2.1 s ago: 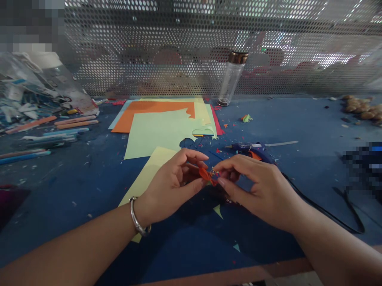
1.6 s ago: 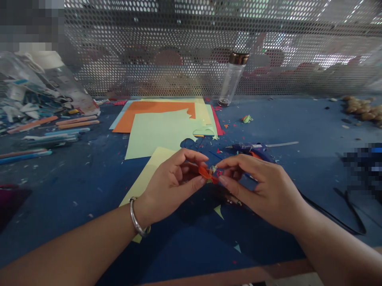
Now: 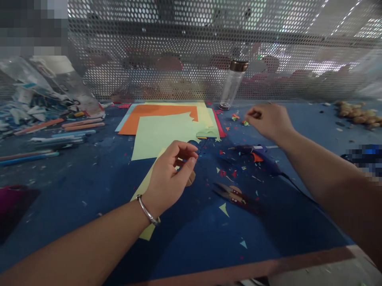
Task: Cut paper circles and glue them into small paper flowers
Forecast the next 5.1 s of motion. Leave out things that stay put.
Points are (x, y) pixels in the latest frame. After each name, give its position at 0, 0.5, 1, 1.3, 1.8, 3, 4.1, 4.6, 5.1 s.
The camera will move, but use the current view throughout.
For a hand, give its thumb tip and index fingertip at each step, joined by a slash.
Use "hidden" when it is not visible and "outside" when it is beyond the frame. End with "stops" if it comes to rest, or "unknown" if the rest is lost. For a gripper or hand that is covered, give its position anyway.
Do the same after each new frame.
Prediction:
larger brown cardboard circle: (190, 177) (190, 177) (190, 177) (190, 177) (190, 179) (231, 168) (234, 165) (233, 157) (225, 173)
small dark-handled scissors: (236, 197) (239, 194) (241, 191) (243, 193) (245, 187) (259, 169) (259, 164) (263, 162) (257, 175)
light green paper sheet with cut-outs: (165, 135) (165, 135) (165, 135) (165, 135) (165, 135) (165, 135) (169, 123) (181, 119) (184, 127)
left hand: (195, 159)/(195, 153) (166, 134)/(167, 131) (179, 167)/(163, 141) (177, 170)/(173, 143) (195, 183)/(190, 174) (168, 158)/(159, 154) (143, 128)/(137, 125) (147, 122)/(138, 125) (153, 126)/(148, 124)
right hand: (245, 119)/(246, 121) (229, 197)/(238, 195) (233, 201)/(242, 200) (236, 201)/(245, 202) (237, 182)/(248, 185) (240, 167)/(247, 162) (241, 164)/(249, 159) (242, 158)/(239, 148) (232, 170)/(224, 160)

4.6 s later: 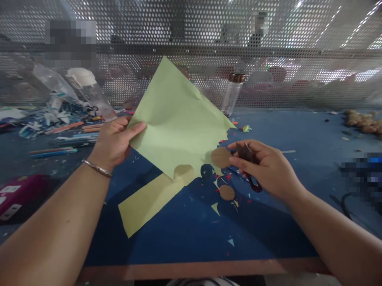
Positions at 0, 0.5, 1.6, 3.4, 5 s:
larger brown cardboard circle: (221, 157) (215, 171) (216, 181) (218, 162) (223, 171)
small dark-handled scissors: (248, 163) (243, 174) (243, 175) (242, 167) (244, 172)
light green paper sheet with cut-outs: (177, 123) (179, 129) (193, 128) (191, 148) (197, 144)
left hand: (150, 125)/(143, 127) (155, 128)/(151, 127) (203, 168)/(188, 172) (182, 154)/(186, 157) (178, 147)/(164, 136)
right hand: (229, 158)/(230, 150) (221, 169)/(216, 161) (221, 169)/(231, 177) (224, 156)/(227, 157) (222, 158)/(235, 167)

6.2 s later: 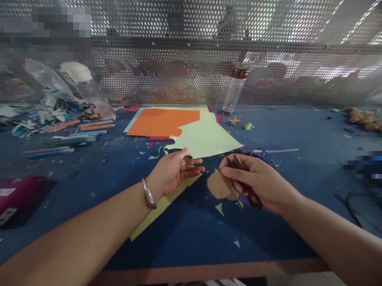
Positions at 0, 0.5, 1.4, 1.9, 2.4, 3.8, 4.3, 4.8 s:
larger brown cardboard circle: (220, 184) (222, 172) (222, 187) (215, 182) (215, 176) (210, 170) (193, 156) (196, 160)
small dark-handled scissors: (245, 180) (248, 170) (238, 170) (236, 177) (236, 175) (240, 176) (241, 175) (249, 181)
light green paper sheet with cut-outs: (205, 138) (195, 146) (205, 153) (204, 150) (201, 150) (196, 150) (183, 143) (184, 147)
left hand: (190, 149)/(193, 154) (211, 169)/(199, 172) (220, 176)/(211, 183) (215, 169)/(207, 177) (206, 168)/(218, 171) (214, 172)/(208, 178) (196, 155)/(197, 160) (200, 159)/(195, 169)
right hand: (220, 168)/(224, 172) (226, 160)/(229, 162) (219, 171)/(219, 172) (214, 193)/(211, 171) (213, 183)/(214, 166) (216, 183)/(213, 161) (226, 173)/(222, 173) (248, 168)/(237, 184)

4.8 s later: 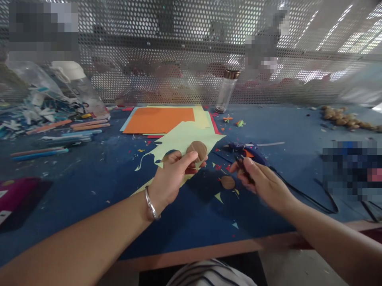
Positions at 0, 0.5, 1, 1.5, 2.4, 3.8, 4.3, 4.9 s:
larger brown cardboard circle: (197, 153) (201, 152) (207, 158) (205, 157) (206, 159) (199, 157) (201, 157) (197, 152)
small dark-handled scissors: (244, 168) (223, 164) (224, 164) (222, 163) (222, 162) (225, 170) (224, 151) (224, 153)
light green paper sheet with cut-outs: (186, 141) (184, 145) (191, 146) (189, 142) (194, 143) (199, 141) (198, 137) (205, 135)
left hand: (200, 151)/(196, 161) (200, 153)/(194, 165) (206, 158)/(198, 171) (205, 156)/(198, 168) (206, 159)/(197, 170) (202, 157)/(185, 163) (204, 158)/(190, 161) (205, 150)/(205, 153)
right hand: (243, 157)/(233, 173) (218, 150)/(216, 173) (221, 149)/(217, 174) (217, 149)/(216, 173) (215, 149)/(219, 173) (218, 156)/(220, 181) (206, 155)/(213, 161) (220, 143)/(219, 164)

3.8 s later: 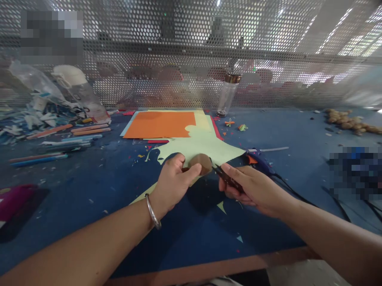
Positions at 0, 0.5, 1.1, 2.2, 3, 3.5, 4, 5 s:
larger brown cardboard circle: (201, 164) (203, 165) (199, 160) (205, 163) (211, 168) (210, 168) (209, 169) (207, 171)
small dark-handled scissors: (228, 179) (227, 158) (227, 161) (231, 172) (231, 171) (228, 169) (225, 168) (224, 168)
light green paper sheet with cut-outs: (201, 148) (199, 144) (207, 142) (209, 141) (207, 138) (210, 132) (203, 139) (206, 150)
left hand: (204, 164)/(186, 171) (206, 166)/(191, 169) (207, 158)/(207, 161) (212, 163)/(210, 166) (218, 170)/(216, 174) (218, 169)/(218, 174) (218, 170)/(218, 172) (215, 173)/(214, 178)
right hand: (221, 164)/(223, 191) (208, 164)/(215, 169) (223, 151)/(222, 172) (223, 159)/(224, 183) (224, 161)/(226, 182) (221, 164)/(226, 182) (220, 164)/(227, 181) (218, 170)/(228, 179)

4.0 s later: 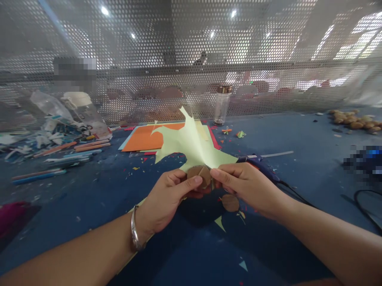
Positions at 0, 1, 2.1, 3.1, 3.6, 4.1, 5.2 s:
larger brown cardboard circle: (199, 177) (197, 180) (199, 185) (202, 188) (202, 190) (203, 191) (200, 185)
small dark-handled scissors: (216, 176) (217, 176) (217, 178) (218, 181) (218, 182) (219, 184) (221, 179)
light green paper sheet with cut-outs: (191, 145) (195, 157) (199, 160) stops
left hand: (207, 177)/(209, 180) (206, 181)/(206, 187) (206, 187)/(204, 194) (207, 193)/(205, 198) (205, 194)/(206, 200) (207, 195)/(208, 203) (209, 193)/(208, 188)
right hand: (209, 170)/(221, 190) (210, 177)/(223, 188) (210, 181)/(226, 192) (210, 183)/(228, 194) (211, 187)/(232, 197) (210, 189)/(230, 199) (207, 192)/(218, 191)

